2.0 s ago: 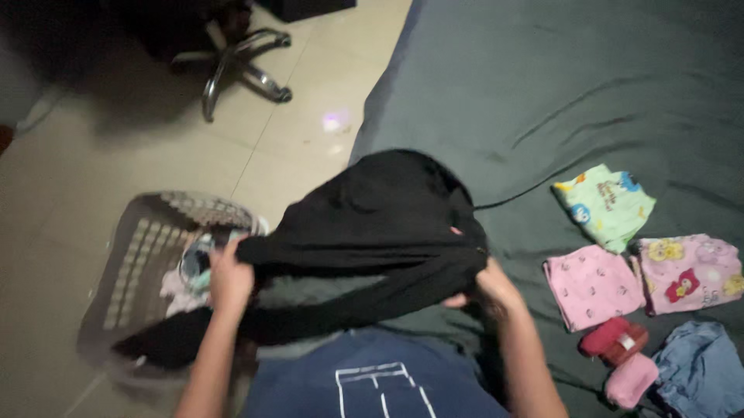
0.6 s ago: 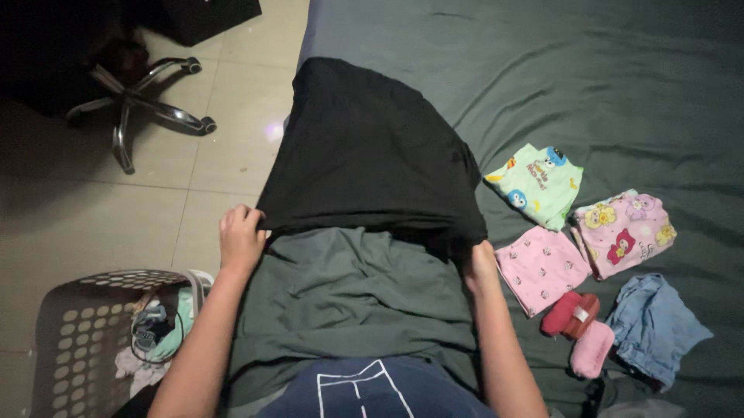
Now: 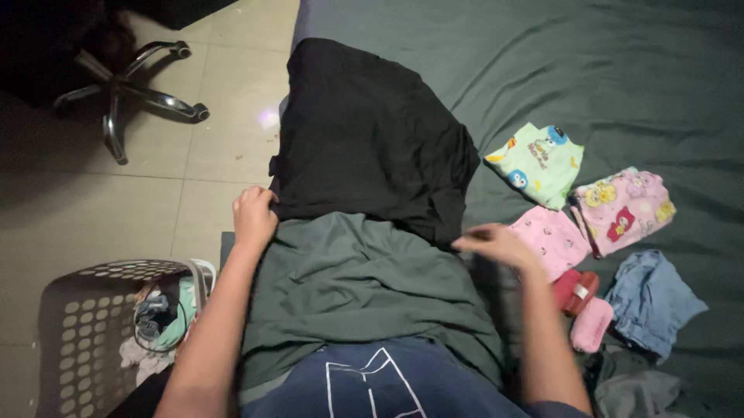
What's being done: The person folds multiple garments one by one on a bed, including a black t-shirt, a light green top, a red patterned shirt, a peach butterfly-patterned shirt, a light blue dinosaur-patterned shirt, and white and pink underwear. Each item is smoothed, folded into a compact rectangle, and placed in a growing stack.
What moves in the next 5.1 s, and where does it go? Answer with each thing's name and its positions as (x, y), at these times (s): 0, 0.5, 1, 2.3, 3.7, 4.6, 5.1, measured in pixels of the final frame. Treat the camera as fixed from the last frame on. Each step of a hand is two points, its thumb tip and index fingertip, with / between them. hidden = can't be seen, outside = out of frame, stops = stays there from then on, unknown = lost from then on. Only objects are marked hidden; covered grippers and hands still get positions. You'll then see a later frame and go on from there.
black long-sleeve shirt: (367, 145) (383, 150) (374, 144) (377, 134) (383, 147) (404, 144) (382, 142)
left hand: (267, 208)/(274, 201) (377, 227)/(393, 209) (372, 208)/(371, 194) (258, 202)/(262, 195) (324, 186)/(318, 169) (385, 149)/(377, 124) (243, 126)/(248, 123)
right hand: (463, 243)/(468, 241) (494, 223)/(497, 216) (460, 110)/(489, 74) (493, 172)/(501, 171) (471, 147)/(505, 140) (490, 171)/(490, 163) (483, 185)/(480, 170)

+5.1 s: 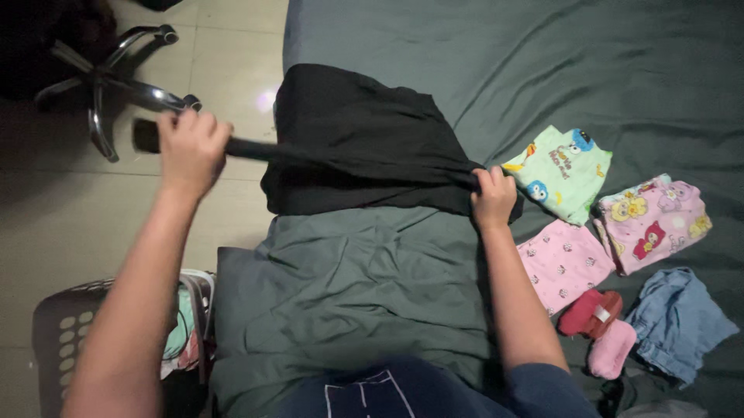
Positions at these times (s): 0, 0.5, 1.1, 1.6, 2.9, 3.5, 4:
black long-sleeve shirt: (370, 149) (363, 152) (359, 171) (364, 167) (358, 138) (355, 146) (362, 194)
left hand: (218, 138)/(224, 135) (286, 129)/(282, 111) (339, 107)/(348, 100) (339, 140)/(345, 132) (336, 182)/(321, 134) (256, 214)/(273, 186) (269, 236)/(271, 218)
right hand: (478, 188)/(474, 173) (444, 111)/(456, 130) (395, 151)/(391, 153) (419, 101)/(419, 101) (402, 169)/(421, 120) (447, 193)/(432, 174) (440, 244)/(442, 238)

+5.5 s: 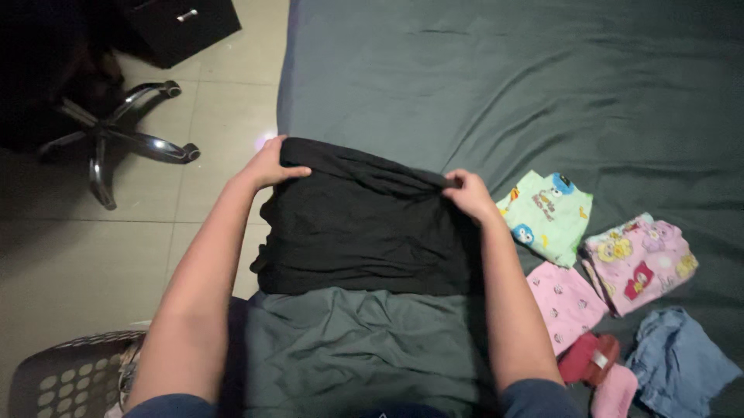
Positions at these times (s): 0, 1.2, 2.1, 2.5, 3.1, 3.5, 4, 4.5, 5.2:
black long-sleeve shirt: (372, 223) (367, 266) (365, 262) (362, 257) (342, 259) (357, 270) (386, 264) (317, 275) (328, 276)
left hand: (302, 175)/(285, 140) (258, 275)/(258, 265) (236, 256)/(239, 247) (266, 234)/(275, 246) (217, 239)/(227, 233) (337, 286)/(324, 253) (372, 288)/(379, 255) (301, 254)/(285, 230) (346, 288)/(337, 285)
right hand: (441, 192)/(443, 178) (464, 285)/(450, 261) (473, 248)/(487, 251) (369, 281)/(370, 248) (281, 281)/(278, 242) (429, 283)/(430, 280) (446, 241)/(447, 240) (340, 260)/(333, 238) (354, 253)/(358, 244)

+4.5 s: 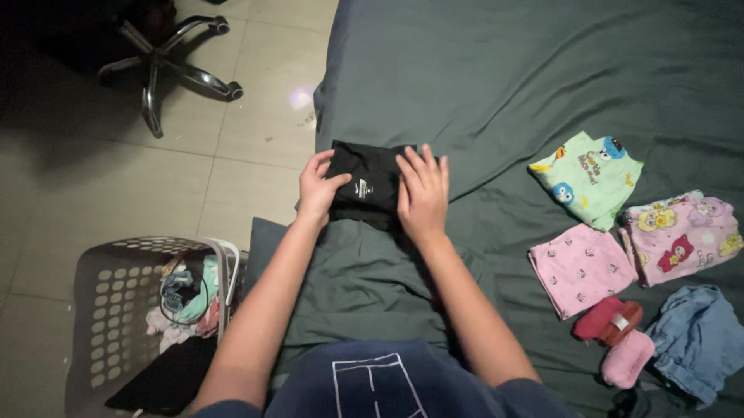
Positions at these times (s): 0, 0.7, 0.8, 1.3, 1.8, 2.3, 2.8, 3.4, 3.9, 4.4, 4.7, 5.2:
black long-sleeve shirt: (372, 186) (377, 195) (392, 188) (453, 174) (682, 209) outside outside hidden hidden hidden hidden hidden
mint green camisole top: (200, 297) (200, 297) (200, 297) (200, 297) (200, 297) (200, 297) (200, 297) (200, 297) (200, 297) (171, 260) (99, 276) outside
left hand: (348, 179)/(334, 155) (388, 215)/(378, 214) (393, 197)/(376, 184) (434, 172)/(425, 171) (560, 174)/(566, 189) (743, 415)/outside (626, 246)/(617, 227) (180, 309)/(171, 311) (250, 282)/(238, 271) (239, 283)/(227, 276) (223, 278)/(215, 274) (216, 267)/(226, 258)
right hand: (390, 181)/(387, 157) (398, 184)/(401, 177) (415, 173)/(421, 164) (461, 175)/(447, 181) (627, 225)/(627, 202) outside (713, 259)/(732, 248) (218, 231)/(212, 219) (229, 243)/(227, 247) (236, 252)/(235, 255) (228, 262)/(232, 249) (252, 280)/(225, 268)

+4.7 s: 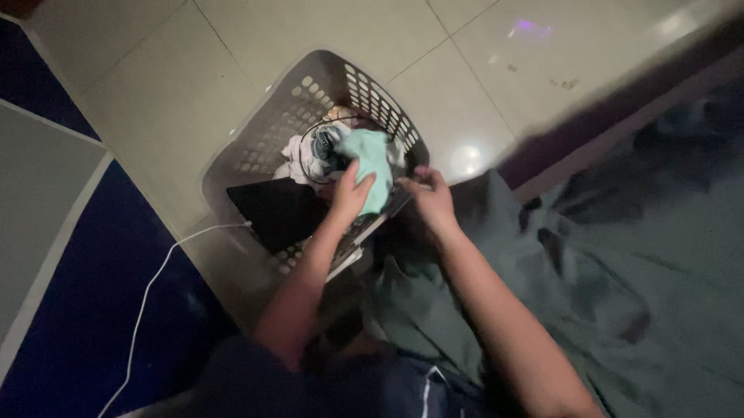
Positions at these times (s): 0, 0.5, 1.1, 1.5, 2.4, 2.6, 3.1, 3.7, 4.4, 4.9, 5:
mint green camisole top: (370, 165) hidden hidden hidden hidden hidden hidden outside hidden hidden hidden
left hand: (377, 178)/(370, 164) (450, 232)/(453, 218) (503, 293)/(515, 277) (495, 299)/(510, 259) (452, 247)/(470, 232) (506, 222)/(543, 204) (484, 264)/(512, 271) (499, 238)/(492, 235) (503, 336)/(509, 308) (503, 330)/(513, 307) (531, 318)/(535, 299)
right hand: (407, 180)/(416, 168) (497, 306)/(494, 278) outside (624, 381)/(650, 374) (652, 403)/(669, 397) outside outside/(683, 405) (649, 348)/(636, 342) outside (640, 415)/(646, 417) (648, 416)/(657, 414)

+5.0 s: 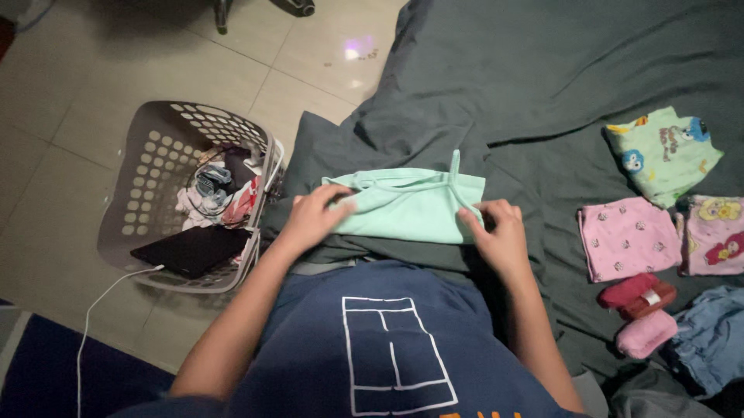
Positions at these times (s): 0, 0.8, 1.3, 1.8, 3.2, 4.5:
mint green camisole top: (405, 207) (400, 204) (407, 204) (367, 207) (662, 289) (629, 230)
left hand: (345, 204)/(347, 194) (346, 204)/(334, 190) (389, 226)/(400, 195) (341, 212)/(328, 191) (602, 232)/(602, 237) (575, 203)/(567, 181)
right hand: (463, 218)/(474, 215) (431, 221)/(433, 203) (445, 216)/(460, 207) (359, 229)/(348, 199) (620, 278)/(623, 259) (612, 234)/(616, 219)

